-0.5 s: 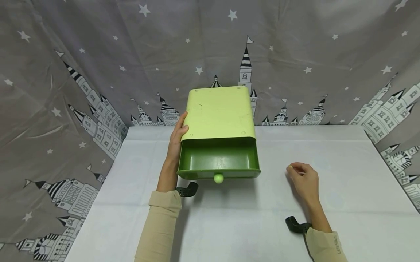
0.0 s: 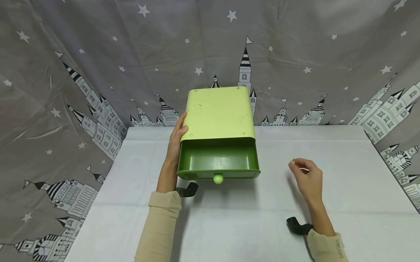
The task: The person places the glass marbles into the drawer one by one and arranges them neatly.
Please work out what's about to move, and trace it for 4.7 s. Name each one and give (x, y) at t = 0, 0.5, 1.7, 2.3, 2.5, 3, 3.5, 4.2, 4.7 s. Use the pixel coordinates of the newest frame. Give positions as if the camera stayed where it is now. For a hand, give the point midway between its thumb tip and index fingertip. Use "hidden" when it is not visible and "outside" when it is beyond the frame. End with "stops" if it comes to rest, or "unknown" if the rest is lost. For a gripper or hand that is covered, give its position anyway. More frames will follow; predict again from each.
small glass marble: (293, 161) (295, 159) (271, 163) (254, 154) (252, 153) hidden hidden hidden hidden
green plastic drawer with round knob: (219, 164) (219, 164) (219, 164) (219, 164) (219, 164) (219, 164) (219, 165) (220, 152) (220, 144)
right hand: (284, 162) (285, 159) (260, 165) (243, 156) (242, 154) (240, 153) (238, 158) (237, 139) (236, 133)

